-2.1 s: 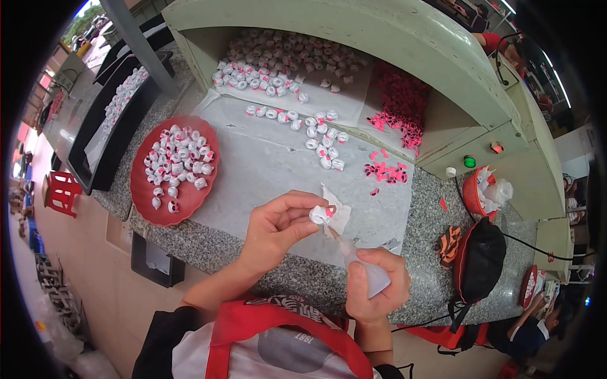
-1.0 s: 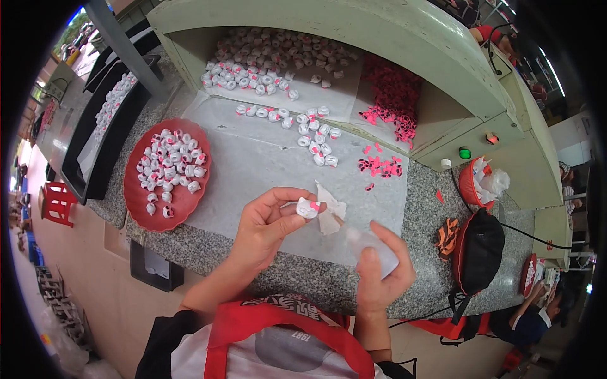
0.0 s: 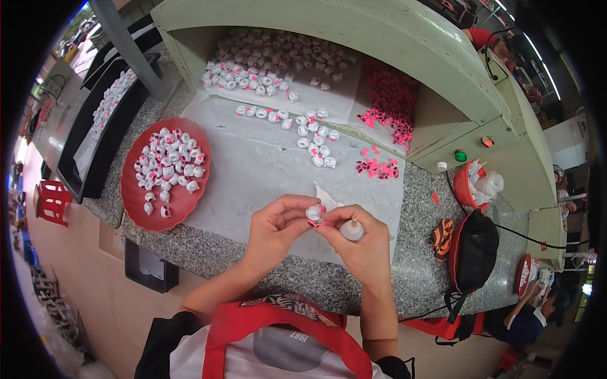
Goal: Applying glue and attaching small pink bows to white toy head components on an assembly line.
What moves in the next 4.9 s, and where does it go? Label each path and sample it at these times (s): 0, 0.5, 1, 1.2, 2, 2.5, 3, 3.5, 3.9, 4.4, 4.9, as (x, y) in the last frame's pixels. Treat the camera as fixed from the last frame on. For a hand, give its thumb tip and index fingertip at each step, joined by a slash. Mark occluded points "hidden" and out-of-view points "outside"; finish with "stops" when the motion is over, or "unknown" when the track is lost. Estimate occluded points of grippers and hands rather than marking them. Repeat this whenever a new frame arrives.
translucent glue squeeze bottle: (352, 230) (360, 240) (352, 228) (350, 228) (344, 224) (353, 234) (347, 226) (357, 231) (376, 257) (370, 266) (368, 266)
crumpled white tissue: (325, 196) (325, 196) (325, 196) (325, 196) (329, 203) (330, 229) (338, 213) stops
white toy cat head: (314, 213) (328, 221) (319, 215) (315, 210) (311, 213) (315, 223) hidden hidden hidden hidden hidden
white toy cat head: (303, 142) (303, 142) (303, 142) (303, 142) (303, 142) (303, 142) (303, 142) (302, 154) (320, 205) (325, 211) (319, 207)
small pink and black toy accessory: (317, 224) (331, 227) (320, 218) (316, 215) hidden hidden hidden hidden hidden hidden hidden
left hand: (310, 224)/(314, 204) (319, 230)/(326, 212) (313, 221)/(321, 204) (306, 211)/(312, 199) (305, 216)/(306, 205) (311, 227)/(313, 213) (210, 156)/(203, 139) (302, 156)/(305, 147) (317, 216)/(320, 191) (317, 222)/(323, 198) (312, 219)/(317, 194)
right hand: (324, 225)/(329, 219) (328, 233)/(337, 219) (323, 224)/(326, 212) (321, 221)/(326, 208) (329, 217)/(334, 213) (322, 232)/(327, 225) (328, 224)/(340, 208) (341, 230)/(355, 211) (368, 254)/(383, 237) (358, 262)/(367, 248) (353, 261)/(362, 250)

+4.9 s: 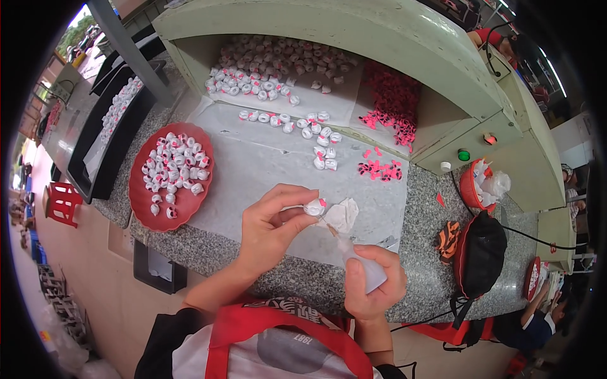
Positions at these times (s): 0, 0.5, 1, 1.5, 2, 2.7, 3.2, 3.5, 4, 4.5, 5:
translucent glue squeeze bottle: (364, 267) (363, 265) (360, 264) (340, 222) (350, 243) (375, 273) (363, 278) (363, 278) (364, 278) (364, 278) (389, 183)
crumpled white tissue: (341, 216) (341, 216) (341, 216) (340, 210) (320, 224) (337, 229) stops
white toy cat head: (315, 208) (315, 208) (315, 209) (316, 206) (320, 218) (321, 218) (319, 219) (317, 219) stops
right hand: (349, 262)/(358, 251) (349, 259)/(360, 247) (347, 258)/(356, 245) (337, 219)/(345, 212) (329, 227)/(336, 226) (354, 266)/(373, 252) (346, 268)/(360, 256) (350, 271)/(358, 257) (348, 268)/(362, 257) (348, 270)/(361, 257) (379, 186)/(386, 182)

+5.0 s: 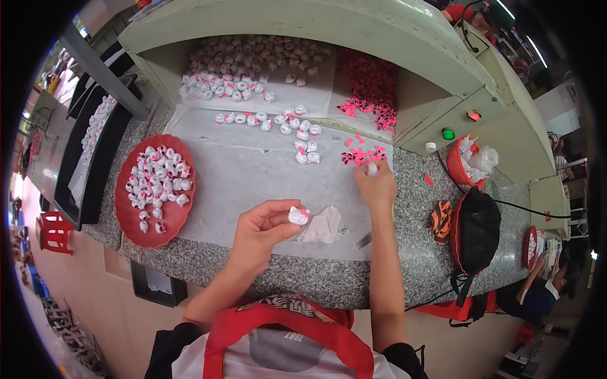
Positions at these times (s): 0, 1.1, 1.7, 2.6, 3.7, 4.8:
translucent glue squeeze bottle: (373, 170) (370, 193) (359, 232) (349, 235) (356, 231) (336, 224)
white toy cat head: (299, 215) (309, 215) (317, 219) (314, 220) (316, 229) hidden
left hand: (294, 229)/(295, 204) (308, 227)/(308, 205) (315, 227)/(316, 207) (310, 227)/(315, 210) (309, 237)/(309, 218) (299, 161)/(296, 146)
right hand: (363, 174)/(370, 168) (352, 195)/(359, 194) (327, 227)/(334, 222) (321, 230)/(325, 219) (323, 233)/(325, 222) (321, 227)/(333, 207)

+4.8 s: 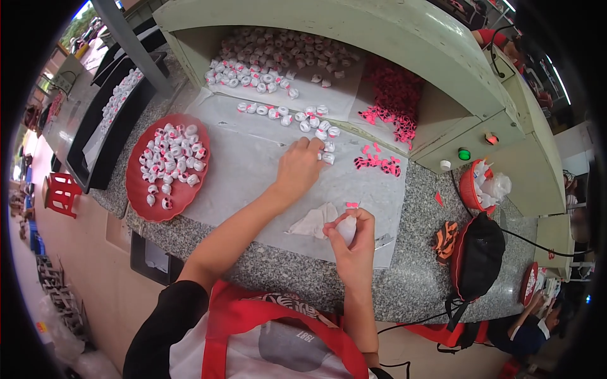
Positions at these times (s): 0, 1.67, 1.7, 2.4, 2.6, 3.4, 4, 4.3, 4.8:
translucent glue squeeze bottle: (346, 228) (358, 269) (358, 269) (360, 271) (361, 272) (362, 270) (364, 260) (375, 213) (357, 231)
small pink and black toy accessory: (352, 205) (352, 205) (352, 205) (352, 205) (352, 205) (352, 205) (352, 205) (352, 205) (320, 214)
left hand: (320, 160)/(320, 145) (310, 221)/(313, 198) (310, 221)/(314, 198) (312, 223)/(315, 197) (311, 225)/(315, 197) (311, 224)/(316, 201) (309, 220)/(314, 198) (308, 219)/(309, 197) (319, 221)/(321, 200)
right hand: (330, 229)/(346, 211) (343, 259)/(352, 249) (344, 259)/(353, 249) (345, 260)/(357, 249) (346, 260)/(358, 250) (345, 260)/(356, 249) (352, 252)/(359, 244) (366, 209)/(371, 203) (330, 219)/(334, 214)

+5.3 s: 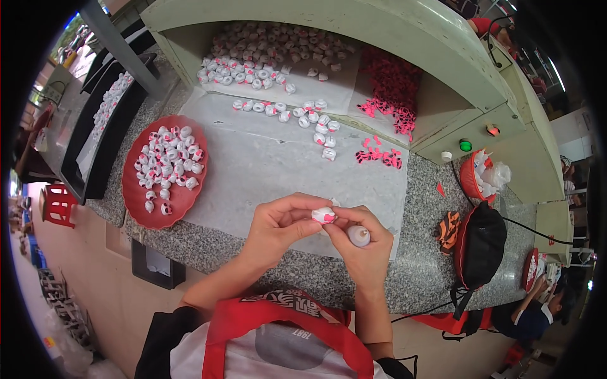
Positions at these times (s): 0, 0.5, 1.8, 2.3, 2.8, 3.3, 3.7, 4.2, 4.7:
translucent glue squeeze bottle: (358, 236) (352, 228) (351, 225) (380, 230) (382, 264) (378, 262) (379, 266) stops
white toy cat head: (320, 138) (320, 138) hidden (320, 189) (330, 212) stops
left hand: (316, 225)/(324, 203) (313, 210)/(318, 193) (311, 142)/(317, 133) (307, 188)/(320, 172) (325, 219)/(332, 196) (326, 219)/(329, 195) (322, 220)/(326, 197) stops
right hand: (328, 226)/(336, 212) (327, 216)/(335, 201) (334, 225)/(345, 212) (363, 233)/(375, 214) (374, 258)/(385, 244) (366, 252)/(375, 241) (365, 256)/(374, 247) stops

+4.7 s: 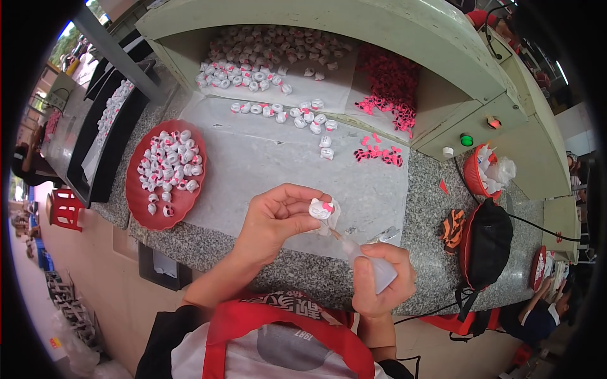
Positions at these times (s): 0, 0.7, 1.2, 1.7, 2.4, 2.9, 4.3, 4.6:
translucent glue squeeze bottle: (375, 269) (356, 232) (361, 240) (367, 252) (368, 245) (362, 243) (379, 215) (365, 228)
crumpled white tissue: (328, 224) (328, 224) (321, 240) (330, 235) (344, 229) (344, 223) (322, 233) (322, 233)
white toy cat head: (322, 208) (306, 199) (312, 206) (320, 212) (334, 212) (332, 216) (313, 203) (315, 207)
small pink and black toy accessory: hidden hidden hidden hidden hidden hidden (347, 201) (318, 216)
left hand: (316, 223)/(317, 194) (301, 215)/(303, 184) (313, 225)/(313, 187) (311, 225)/(319, 194) (323, 222)/(326, 193) (320, 230)/(328, 196) (310, 216)/(311, 183) (310, 218)/(314, 197)
right hand: (360, 259)/(370, 248) (343, 224)/(348, 211) (330, 232)/(327, 227) (333, 237)/(341, 234) (346, 225)/(353, 224) (333, 229)/(348, 224) (352, 208)/(355, 205) (329, 217)/(335, 214)

